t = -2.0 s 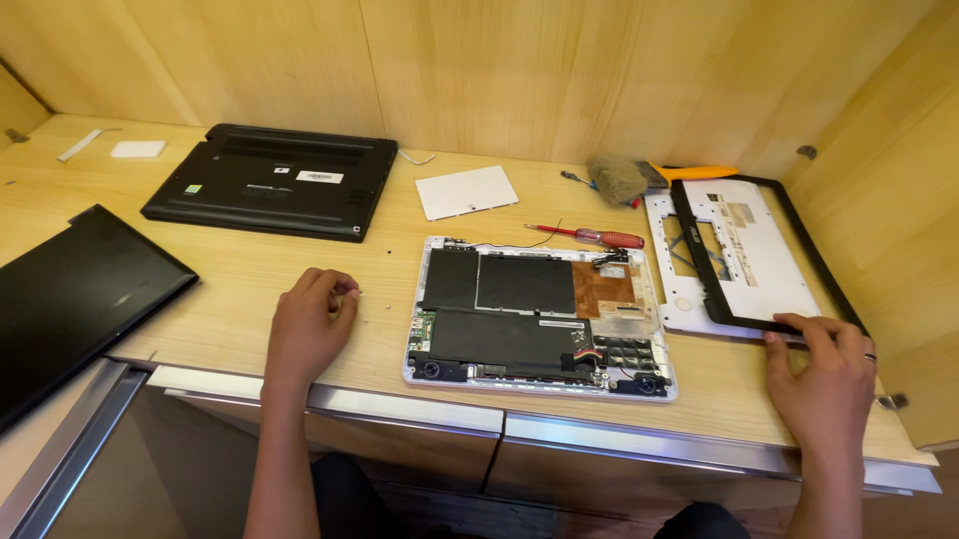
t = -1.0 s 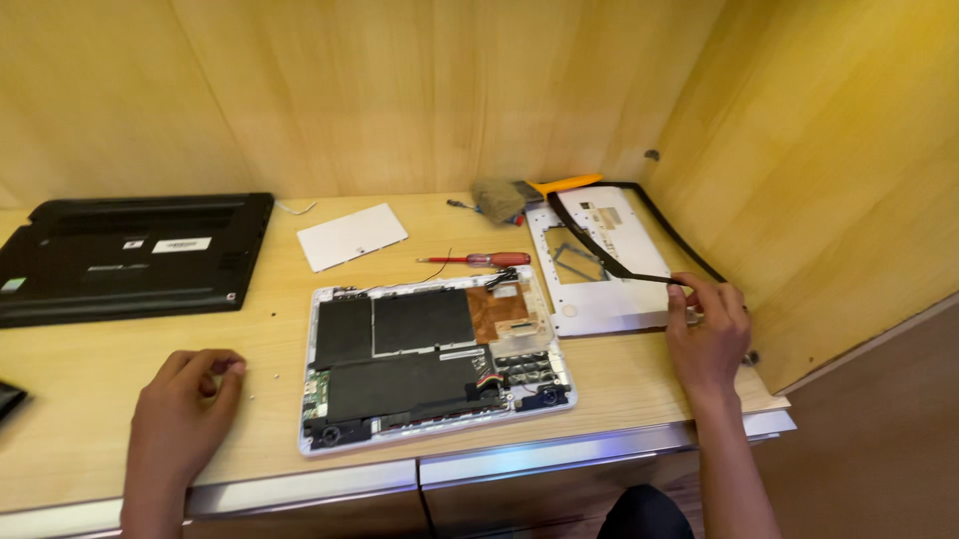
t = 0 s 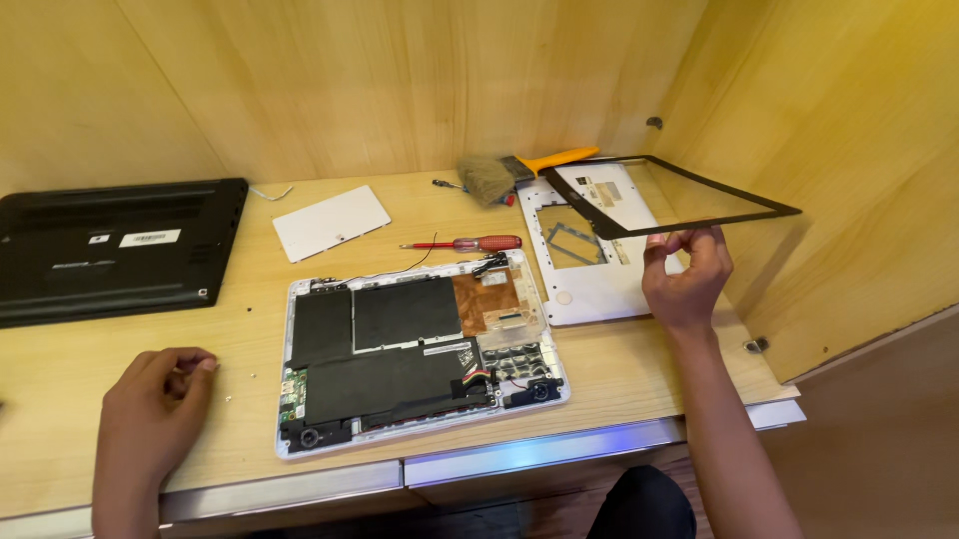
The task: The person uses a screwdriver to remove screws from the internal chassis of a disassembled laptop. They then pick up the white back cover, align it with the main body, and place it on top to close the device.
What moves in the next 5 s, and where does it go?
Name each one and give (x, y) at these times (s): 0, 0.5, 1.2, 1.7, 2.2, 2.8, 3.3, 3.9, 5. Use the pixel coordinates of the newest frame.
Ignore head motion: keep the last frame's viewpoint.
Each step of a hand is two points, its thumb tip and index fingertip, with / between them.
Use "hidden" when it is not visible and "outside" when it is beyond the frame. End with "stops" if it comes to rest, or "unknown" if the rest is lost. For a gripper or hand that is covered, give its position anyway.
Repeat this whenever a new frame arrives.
black screen bezel frame: (667, 195) (649, 228) (653, 237) (649, 242) (642, 245) (641, 245) (670, 238) (625, 288) (625, 288)
right hand: (662, 235)/(674, 253) (574, 263)/(597, 273) (603, 247)/(603, 224) (578, 251)/(574, 240) (580, 238)/(569, 230) (567, 241)/(569, 242) (675, 202)/(605, 225) (640, 294)/(634, 287) (522, 418)/(520, 390)

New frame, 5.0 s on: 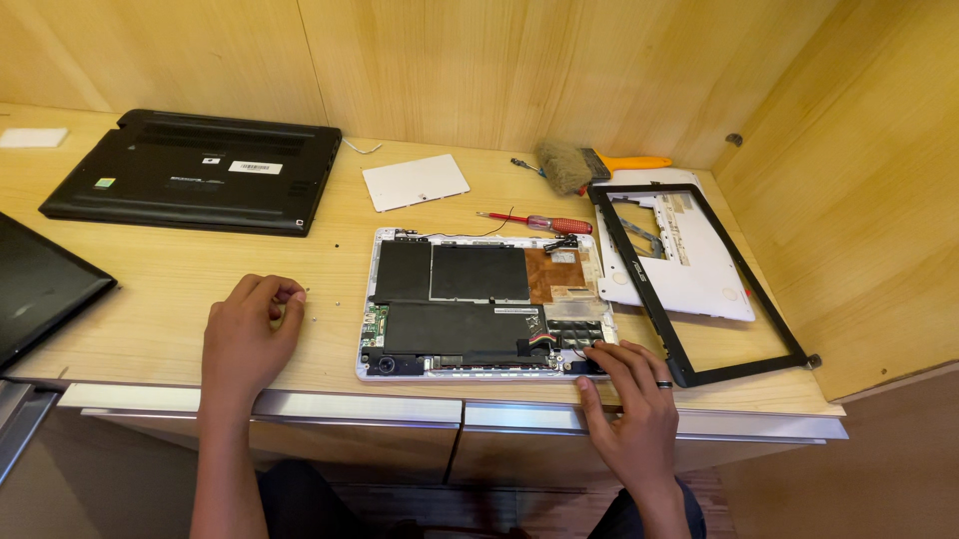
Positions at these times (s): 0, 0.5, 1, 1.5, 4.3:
left hand: (298, 299)/(301, 302) (297, 299)/(303, 302) (297, 299)/(303, 301) (298, 294)/(301, 296) (201, 325)/(191, 286)

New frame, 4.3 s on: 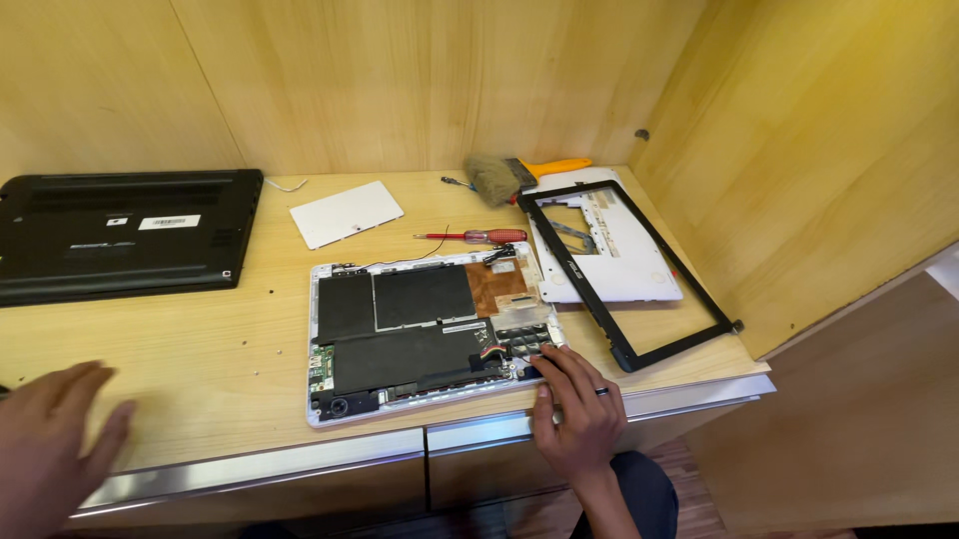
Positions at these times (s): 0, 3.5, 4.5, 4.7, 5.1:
red screwdriver: (477, 235) (477, 235) (477, 235) (472, 233) (465, 210)
left hand: (128, 409)/(110, 368) (397, 401)/(360, 343) (372, 386)/(354, 353) (356, 377)/(344, 354) (222, 353)/(223, 335)
right hand: (547, 382)/(531, 359) (628, 429)/(675, 384) (518, 246)/(508, 226) (491, 230)/(487, 217) (483, 223)/(486, 206)

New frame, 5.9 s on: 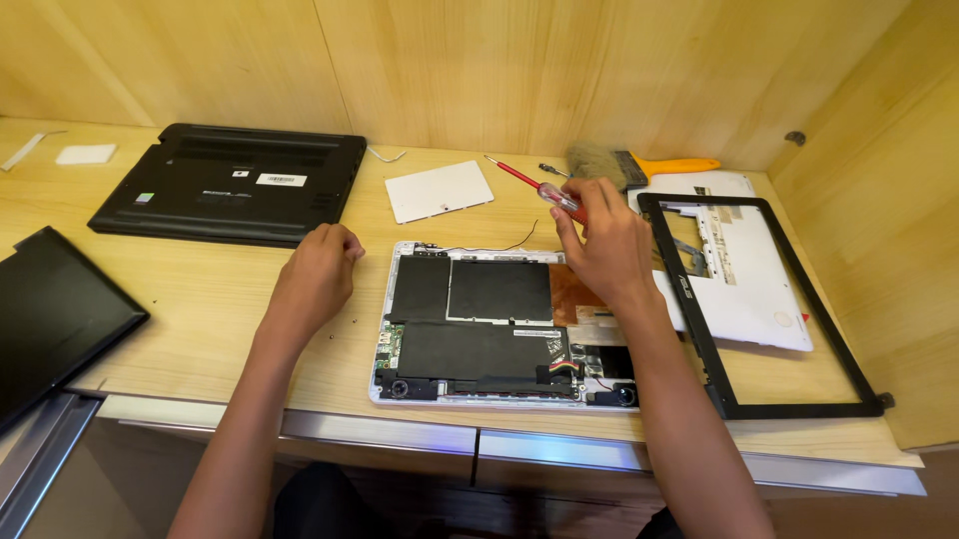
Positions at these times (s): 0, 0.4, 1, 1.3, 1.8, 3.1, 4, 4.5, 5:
black screen bezel frame: (754, 301) (754, 301) (754, 301) (754, 301) (754, 301) (754, 301) (766, 248) (895, 255) (909, 250)
red screwdriver: (547, 192) (550, 200) (562, 193) (561, 195) (562, 199) (561, 234) (569, 240) stops
small black screw: hidden hidden (473, 245) (465, 244) hidden (319, 284) stops
left hand: (354, 255)/(351, 257) (408, 224)/(424, 235) (467, 250)/(467, 239) (464, 249)/(459, 237) (423, 251)/(417, 241) (302, 287)/(310, 286) (422, 266)/(422, 256) (566, 246)/(563, 248) (621, 213)/(621, 219)
right hand: (557, 213)/(566, 193) (552, 212)/(566, 194) (563, 207)/(580, 191) (563, 208)/(580, 190) (565, 211)/(582, 192) (593, 223)/(591, 205) (794, 338)/(810, 337) outside outside

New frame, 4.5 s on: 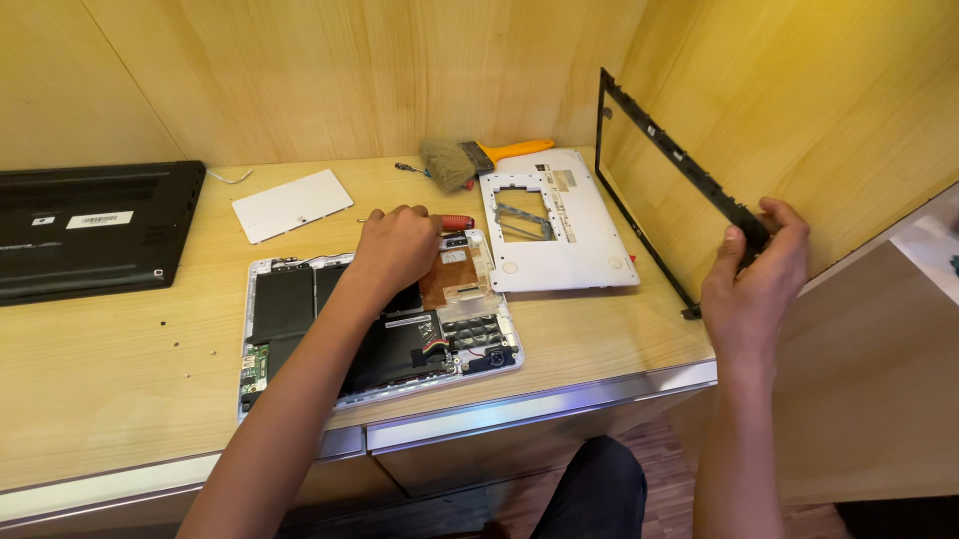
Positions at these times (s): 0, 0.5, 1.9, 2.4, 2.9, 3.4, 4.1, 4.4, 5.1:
black screen bezel frame: (674, 195) (684, 187) (696, 174) (691, 174) (663, 179) stops
left hand: (427, 236)/(426, 238) (468, 196)/(470, 202) (545, 292)/(537, 253) (467, 238)/(479, 231) (439, 257)/(443, 254) (446, 284)/(452, 276) (471, 377)/(410, 322) (470, 379)/(410, 322) (400, 400)/(347, 336)
right hand: (736, 232)/(764, 206) (752, 229)/(774, 192) (741, 238)/(747, 209) (715, 266)/(714, 245) (603, 288)/(604, 264) (594, 300)/(597, 276) (588, 311)/(592, 282) stops

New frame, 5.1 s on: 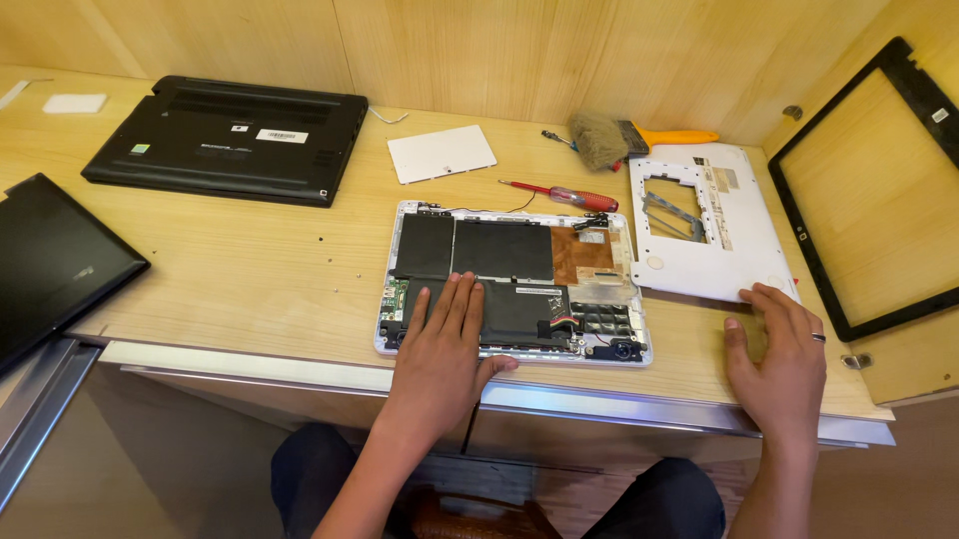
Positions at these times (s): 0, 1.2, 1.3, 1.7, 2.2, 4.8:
white laptop back cover: (707, 223) (707, 223) (707, 223) (707, 223) (737, 200) hidden

